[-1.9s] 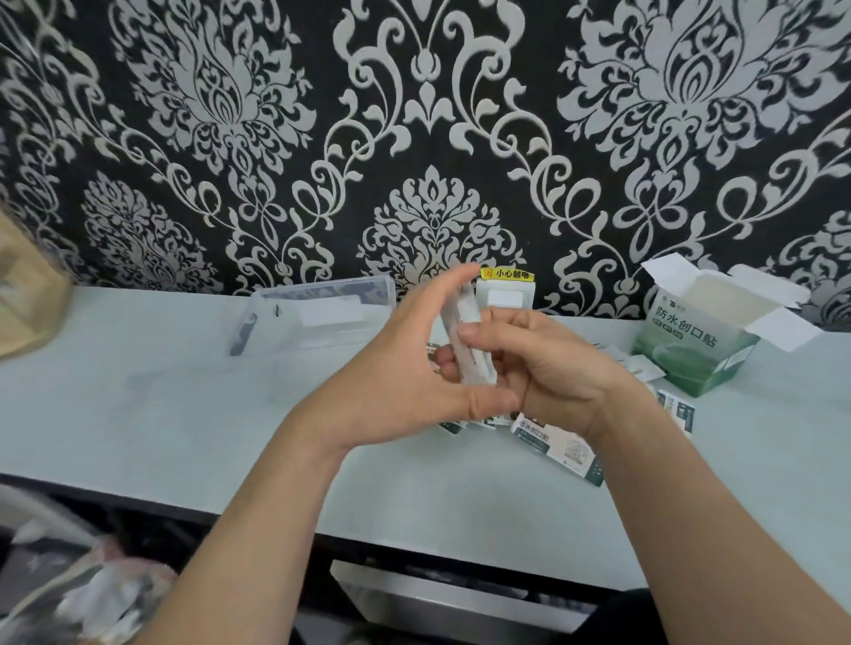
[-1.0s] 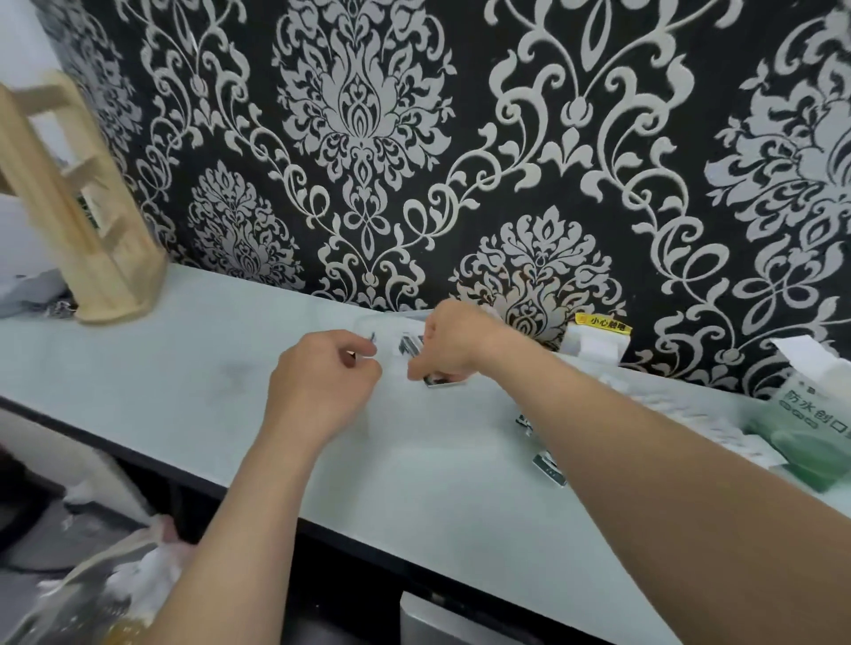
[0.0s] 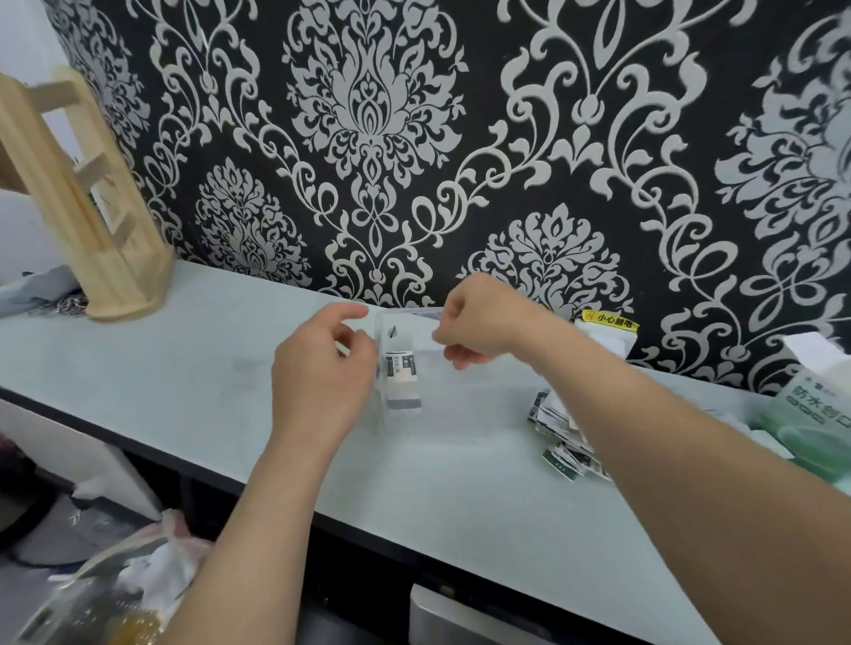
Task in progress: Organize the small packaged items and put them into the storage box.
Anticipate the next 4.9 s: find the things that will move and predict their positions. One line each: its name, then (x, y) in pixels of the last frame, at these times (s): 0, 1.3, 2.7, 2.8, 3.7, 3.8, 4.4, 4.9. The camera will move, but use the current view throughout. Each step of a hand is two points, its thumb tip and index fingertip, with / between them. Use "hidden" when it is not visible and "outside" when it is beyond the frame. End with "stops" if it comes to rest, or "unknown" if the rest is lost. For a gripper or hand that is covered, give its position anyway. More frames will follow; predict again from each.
stack of wrapped bandages: hidden (662, 397) (724, 408) (727, 401) (724, 403) (719, 400) (739, 438) (720, 385)
left hand: (359, 327)/(370, 307) (605, 408)/(616, 377) (752, 481)/(746, 342) (738, 459)/(751, 367) (652, 351)/(666, 347) (644, 347)/(659, 342) (753, 519)/(775, 345) (703, 452)/(730, 351)
right hand: (447, 330)/(449, 343) (661, 404)/(671, 432) (674, 364)/(659, 382) (677, 363)/(656, 373) (678, 362)/(648, 368) (672, 364)/(635, 373) (654, 374)/(616, 376) (647, 412)/(669, 411)

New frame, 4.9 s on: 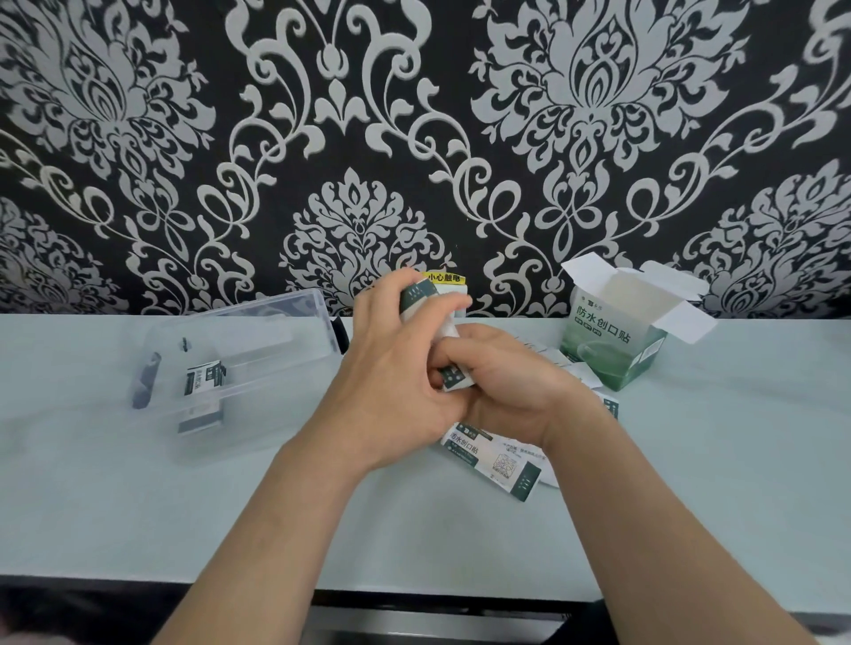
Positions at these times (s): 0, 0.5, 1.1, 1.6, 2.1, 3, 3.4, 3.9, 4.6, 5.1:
stack of wrapped bandages: (439, 332) (442, 348) (422, 336) (391, 369) (333, 365) (239, 371) (229, 380) (238, 386) stops
stack of wrapped bandages: hidden hidden hidden hidden hidden hidden hidden hidden (446, 379) (442, 362)
left hand: (470, 396)/(475, 292) (423, 326)/(440, 311) (396, 277)/(405, 271) (390, 296)/(381, 333) (374, 423)/(362, 298) (191, 364)/(204, 384) (181, 371)/(191, 392) (150, 269)/(177, 265) (434, 421)/(436, 380) (424, 337)/(441, 340)
right hand: (420, 370)/(422, 366) (436, 313)/(413, 352) (408, 317)/(426, 317) (367, 371)/(376, 375) (310, 356)/(297, 368) (226, 389)/(247, 375) (244, 353)/(240, 367) (279, 290)/(241, 297) (457, 379)/(433, 357) (459, 348)/(465, 370)

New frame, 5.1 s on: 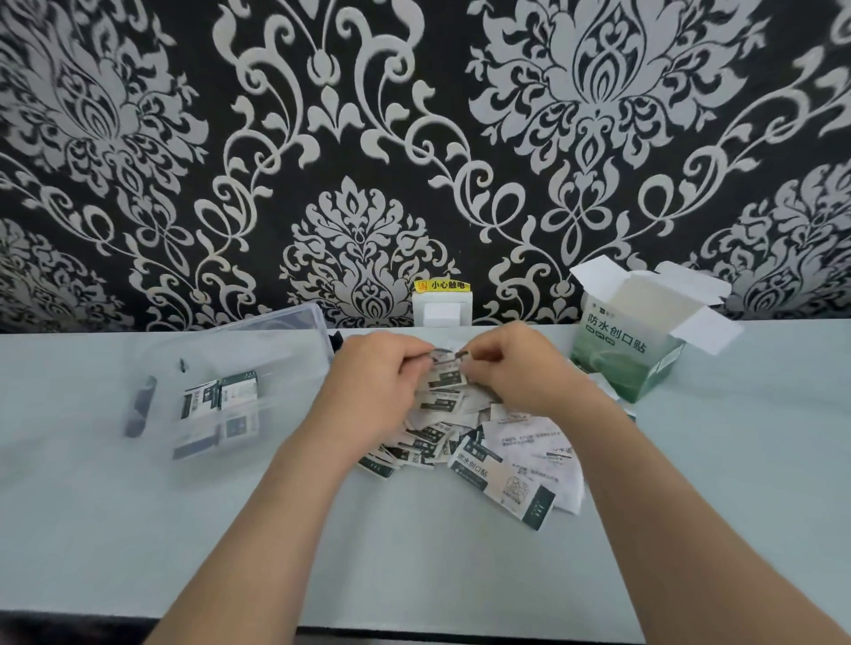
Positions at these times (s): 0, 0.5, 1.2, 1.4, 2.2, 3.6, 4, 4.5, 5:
stack of wrapped bandages: (445, 376) (444, 370) (438, 344) (458, 346) (464, 343) (475, 336) (461, 326) stops
left hand: (425, 351)/(443, 354) (441, 326)/(460, 325) (413, 311)/(424, 293) (460, 333)/(461, 250) (480, 345)/(470, 303) (459, 338)/(470, 338) (453, 315)/(465, 332) (432, 306)/(429, 303) (457, 350)/(461, 284)
right hand: (464, 361)/(470, 385) (469, 314)/(462, 326) (423, 317)/(397, 326) (438, 307)/(419, 318) (452, 304)/(448, 351) (488, 297)/(495, 321) (462, 300)/(438, 305) (474, 263)/(410, 295) (441, 280)/(422, 298)

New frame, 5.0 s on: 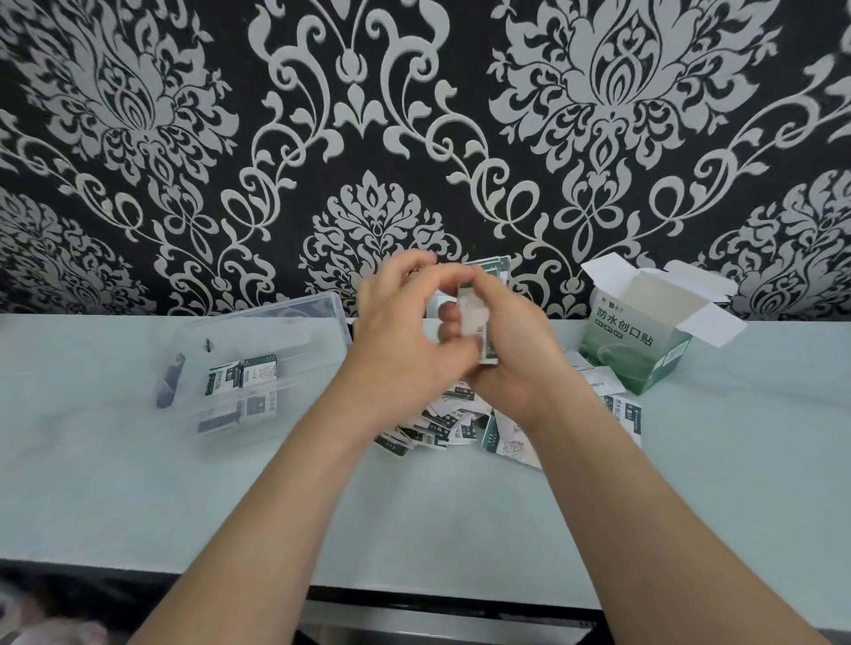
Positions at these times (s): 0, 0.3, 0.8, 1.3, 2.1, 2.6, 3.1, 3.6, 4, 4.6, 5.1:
stack of wrapped bandages: (479, 313) (457, 350) (428, 350) (373, 327) (272, 331) (300, 372) (294, 375) stops
stack of wrapped bandages: hidden hidden hidden hidden hidden hidden hidden hidden (458, 395) (475, 346) (482, 337)
left hand: (473, 335)/(479, 273) (479, 397)/(491, 274) (434, 339)/(451, 321) (347, 311)/(361, 305) (205, 330)/(241, 319) (211, 388)/(246, 400) (217, 375)/(258, 382) (391, 368)/(434, 359) (450, 402)/(444, 381) (450, 331)/(462, 302) (448, 376)/(449, 385)
right hand: (459, 270)/(442, 286) (427, 335)/(409, 334) (442, 382)/(448, 376) (363, 359)/(394, 331) (269, 358)/(283, 340) (281, 382)/(297, 354) (289, 332)/(286, 347) (430, 333)/(418, 329) (469, 405)/(443, 374) (478, 345)/(474, 342) (488, 348)/(493, 335)

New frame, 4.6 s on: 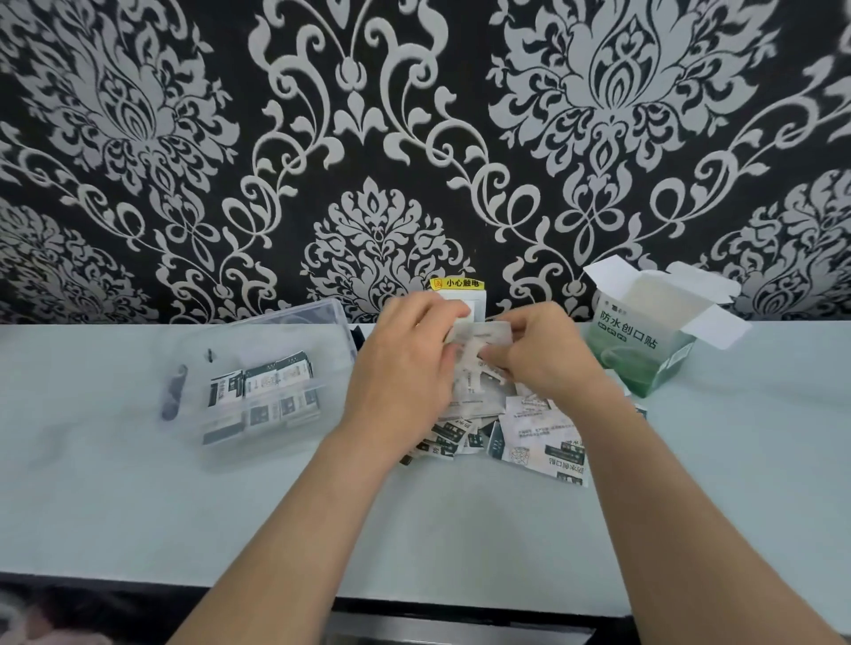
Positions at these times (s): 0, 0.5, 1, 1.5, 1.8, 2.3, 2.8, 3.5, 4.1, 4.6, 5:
stack of wrapped bandages: (479, 351) (486, 342) (485, 349) (473, 341) (465, 341) (466, 344) (503, 345) (488, 359) (475, 350) stops
left hand: (454, 337)/(465, 308) (452, 382)/(453, 391) (464, 342)/(469, 314) (454, 340)/(454, 310) (441, 308)/(453, 317) (448, 319)/(446, 280) (452, 442)/(457, 396) (452, 390)/(468, 383) (466, 374)/(497, 365) (523, 407)/(486, 297) (513, 360)/(484, 313)
right hand: (481, 350)/(477, 347) (491, 353)/(496, 340) (485, 348)/(471, 337) (500, 315)/(507, 302) (486, 340)/(480, 341) (472, 332)/(450, 343) (514, 352)/(492, 350) (506, 368)/(486, 360) (463, 348)/(442, 352) (452, 379)/(430, 368) (472, 339)/(451, 342)

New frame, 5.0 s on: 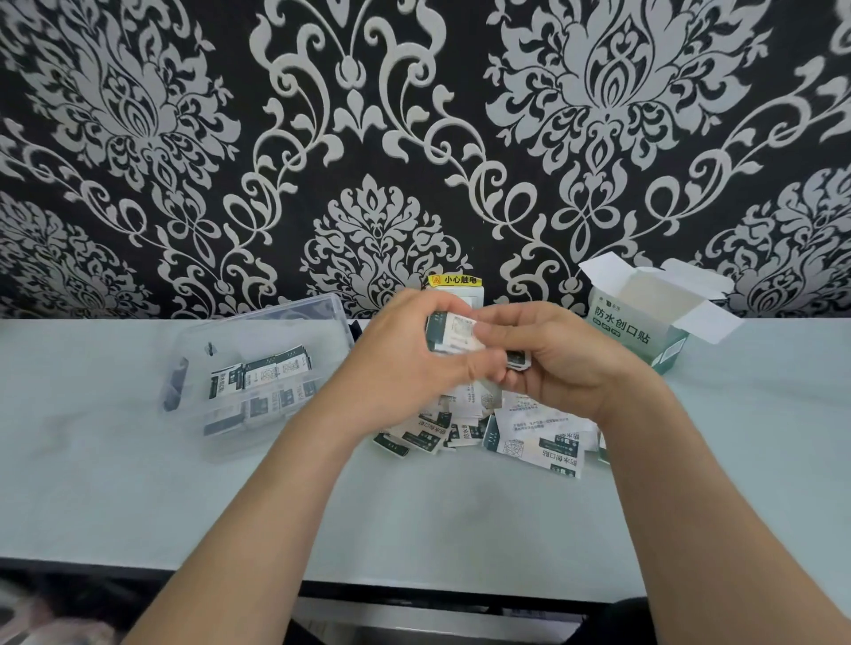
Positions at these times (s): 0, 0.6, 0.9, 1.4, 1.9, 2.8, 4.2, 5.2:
stack of wrapped bandages: (468, 339) (452, 375) (471, 331) (457, 324) (371, 301) (318, 357) (332, 366) (332, 366)
left hand: (506, 352)/(480, 307) (431, 261)/(429, 327) (518, 391)/(487, 251) (492, 352)/(472, 293) (340, 301)/(355, 283) (266, 369)/(289, 379) (475, 383)/(467, 357) (445, 331)/(446, 351)
right hand: (467, 333)/(447, 336) (419, 338)/(423, 388) (441, 289)/(425, 326) (471, 355)/(456, 352) (406, 303)/(409, 297) (321, 342)/(311, 353) (495, 363)/(482, 329) (500, 357)/(488, 329)

